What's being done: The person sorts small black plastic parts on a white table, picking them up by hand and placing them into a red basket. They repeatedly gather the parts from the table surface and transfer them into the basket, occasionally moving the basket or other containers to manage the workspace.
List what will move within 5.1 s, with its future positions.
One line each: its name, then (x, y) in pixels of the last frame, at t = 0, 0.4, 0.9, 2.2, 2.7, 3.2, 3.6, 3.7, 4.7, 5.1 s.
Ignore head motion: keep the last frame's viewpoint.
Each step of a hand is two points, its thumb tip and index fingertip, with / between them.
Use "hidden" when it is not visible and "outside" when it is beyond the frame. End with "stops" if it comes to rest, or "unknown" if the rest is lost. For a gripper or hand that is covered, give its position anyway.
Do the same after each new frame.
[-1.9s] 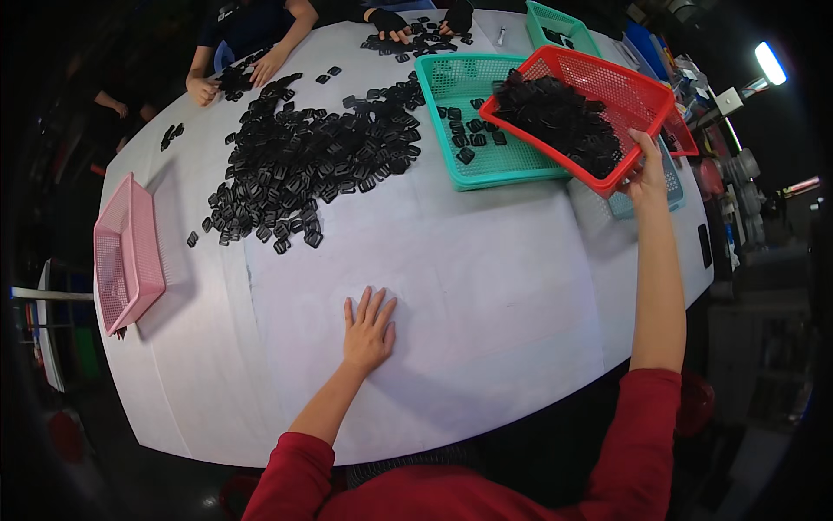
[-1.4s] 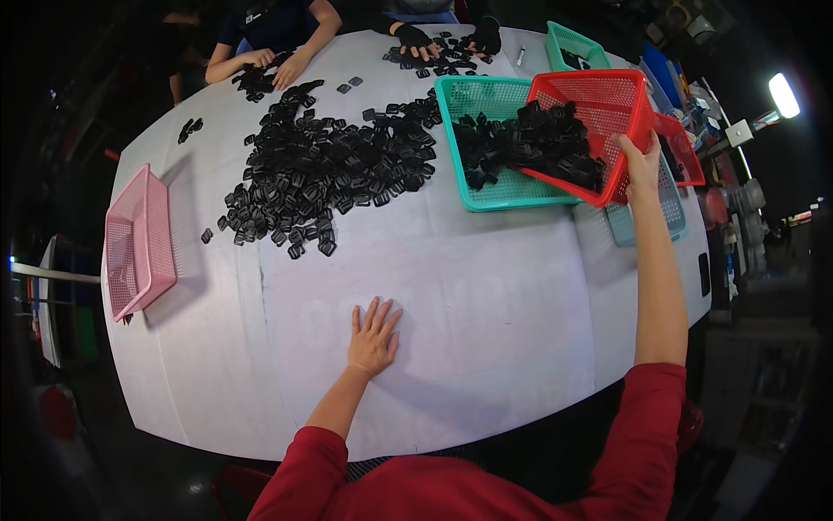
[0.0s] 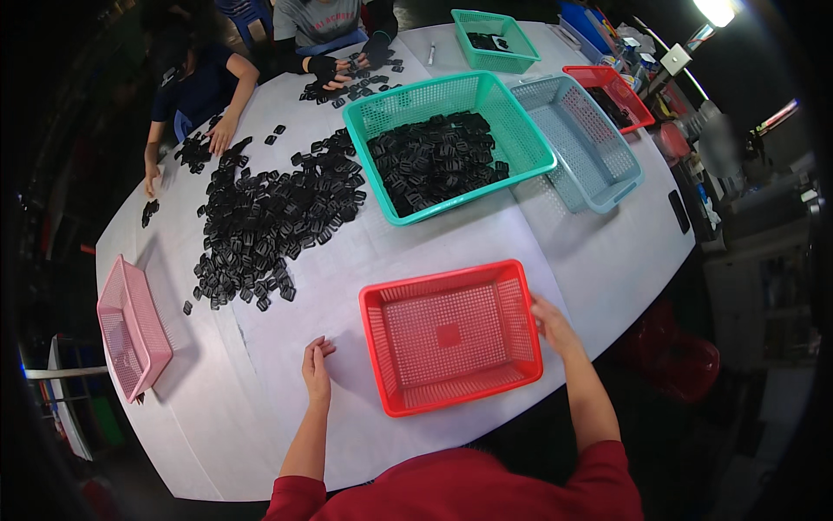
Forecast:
red plastic basket: (450, 337) (450, 337) (450, 337) (450, 337) (450, 337) (450, 337) (450, 337) (450, 337) (450, 337) (479, 262)
light blue plastic basket: (581, 141) (579, 140) (630, 197) (115, 332) stops
heap of black plastic buckles: (245, 270) (245, 270) (245, 270) (245, 270) (245, 270) (272, 276) (298, 325) (313, 349) (310, 314) (310, 314)
left hand: (316, 347)/(323, 339) (317, 345)/(325, 339) (330, 379)/(337, 373) (227, 393)/(217, 379) (212, 276)/(202, 265) (266, 260)/(259, 244) (293, 320)/(284, 300) (306, 350)/(297, 328) (260, 354)/(266, 330) (266, 448)/(269, 428)
right hand: (532, 309)/(525, 292) (581, 215)/(593, 194) (626, 268)/(641, 258) (174, 398)/(157, 387) (348, 259)/(366, 238) (293, 246)/(299, 225) (299, 303)/(300, 289) (306, 331)/(306, 317) (344, 410)/(334, 414) (542, 290)/(553, 272)

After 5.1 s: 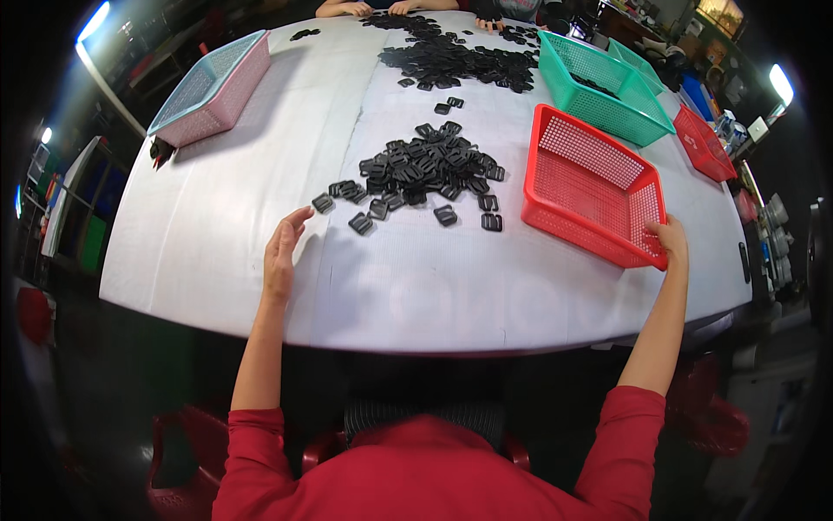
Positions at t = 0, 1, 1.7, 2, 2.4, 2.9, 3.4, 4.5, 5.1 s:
red plastic basket: (594, 190) (426, 407) stops
left hand: (284, 222)/(307, 209) (351, 398)/(349, 367) (311, 210)/(298, 188) (402, 193)/(392, 170) (427, 214)/(434, 193) (421, 296)/(425, 278) (463, 308)/(467, 289) (420, 226)/(416, 212) (442, 225)/(445, 213)
right hand: (651, 217)/(658, 211) (511, 418)/(528, 382) (458, 298)/(460, 259) (413, 230)/(426, 177) (498, 239)/(503, 212) (466, 287)/(472, 268) (491, 256)/(491, 241) (476, 251)/(476, 244) (475, 224)/(479, 211)

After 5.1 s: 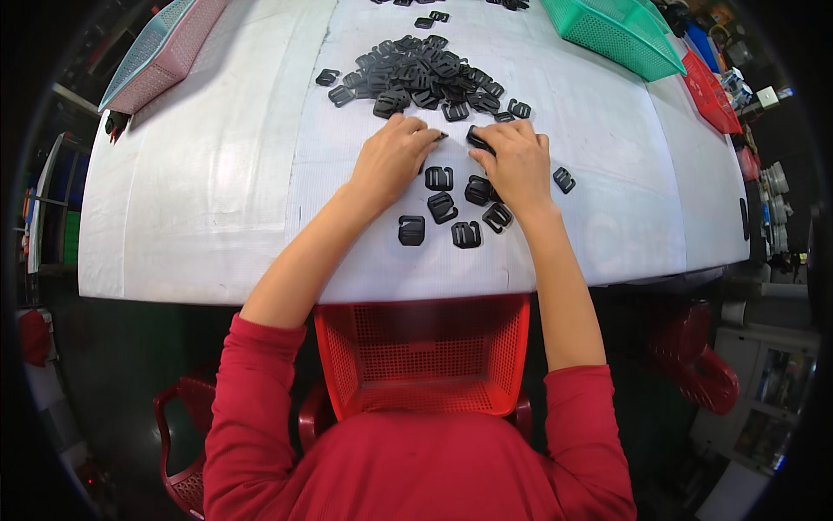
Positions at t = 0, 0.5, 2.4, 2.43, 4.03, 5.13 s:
handful of black plastic buckles: hidden hidden hidden hidden (416, 209) (477, 196)
left hand: (433, 150)/(436, 135) (388, 136)/(388, 123) (417, 147)/(428, 134) (422, 150)/(433, 134) (382, 247)/(385, 216) (360, 193)/(363, 177)
right hand: (472, 148)/(476, 133) (488, 165)/(496, 149) (522, 176)/(541, 151) (524, 175)/(542, 151) (467, 223)/(457, 208) (417, 145)/(413, 131)

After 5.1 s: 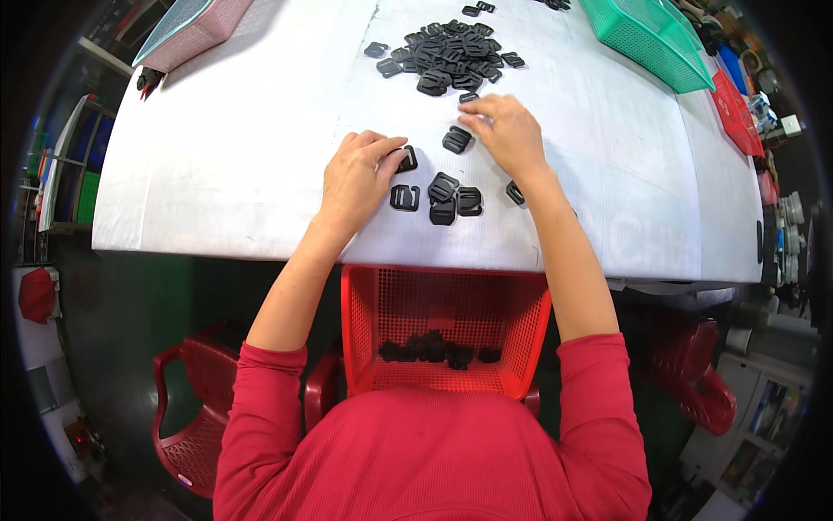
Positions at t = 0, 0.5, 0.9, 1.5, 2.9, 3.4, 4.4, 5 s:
heap of black plastic buckles: (446, 56) (446, 56) (446, 56) (446, 56) (446, 56) (449, 56) (468, 57) (468, 57)
handful of black plastic buckles: (440, 189) (440, 189) (440, 189) (501, 187) (469, 262) (433, 336) (433, 336) hidden
handful of black plastic buckles: hidden hidden hidden hidden hidden hidden (490, 162) (473, 177)
left hand: (403, 160)/(406, 146) (442, 176)/(446, 160) (478, 157)/(490, 142) (506, 192)/(515, 169) (457, 270)/(465, 234) (410, 52)/(409, 39) (434, 170)/(450, 143) (433, 221)/(440, 194)
right hand: (460, 123)/(458, 109) (526, 141)/(527, 124) (558, 149)/(558, 139) (536, 215)/(541, 197) (478, 272)/(477, 235) (475, 224)/(497, 173) (465, 202)/(466, 172) (480, 210)/(476, 180)

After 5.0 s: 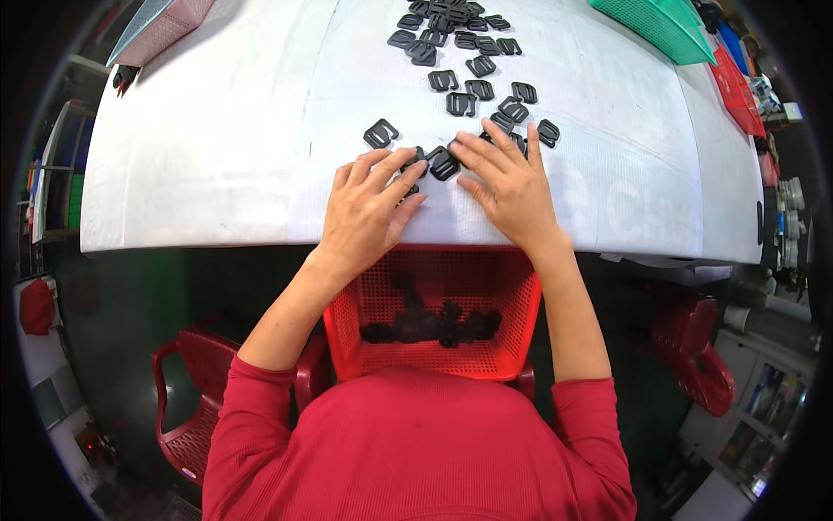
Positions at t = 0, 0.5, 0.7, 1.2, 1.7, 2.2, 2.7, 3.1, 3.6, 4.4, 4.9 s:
handful of black plastic buckles: (456, 146) (452, 154) (452, 154) (452, 154) (452, 154) (452, 154) (452, 154) (452, 154) (473, 140) (426, 315) (426, 315)
left hand: (413, 195)/(419, 165) (378, 147)/(390, 126) (378, 151)/(386, 139) (429, 92)/(431, 85) (480, 89)/(484, 77) (483, 75)/(481, 62) (474, 50)/(473, 44) (349, 137)/(341, 96) (466, 183)/(461, 74) (399, 147)/(379, 64) (436, 55)/(451, 47)
right hand: (464, 181)/(458, 149) (491, 158)/(482, 141) (505, 169)/(501, 157) (449, 130)/(447, 122) (533, 116)/(527, 98) (544, 115)/(544, 102) (496, 137)/(496, 122) (563, 122)/(576, 101) (474, 101)/(483, 67) (493, 158)/(513, 106) (453, 59)/(456, 33)

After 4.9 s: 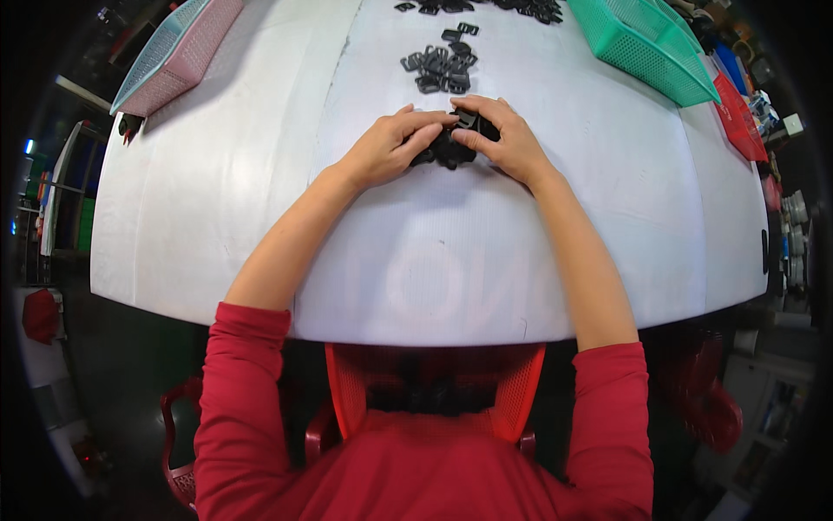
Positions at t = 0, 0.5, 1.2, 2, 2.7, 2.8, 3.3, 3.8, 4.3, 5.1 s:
handful of black plastic buckles: (450, 138) (463, 196) (483, 214) (458, 210) (470, 210) (470, 209) (471, 215) (462, 213) (468, 207) (458, 223)
left hand: (437, 136)/(452, 123) (394, 252)/(402, 236) (452, 248)/(461, 233) (410, 182)/(412, 165) (459, 149)/(469, 116) (453, 164)/(462, 130) (497, 178)/(512, 162) (506, 214)/(512, 194) (535, 230)/(540, 210) (391, 256)/(368, 169)
right hand: (455, 139)/(457, 105) (512, 227)/(509, 209) (507, 258)/(527, 235) (469, 152)/(463, 136) (525, 142)/(519, 131) (524, 161)/(518, 145) (529, 176)/(533, 158) (548, 190)/(546, 173) (581, 233)/(588, 219) (545, 256)/(556, 215)

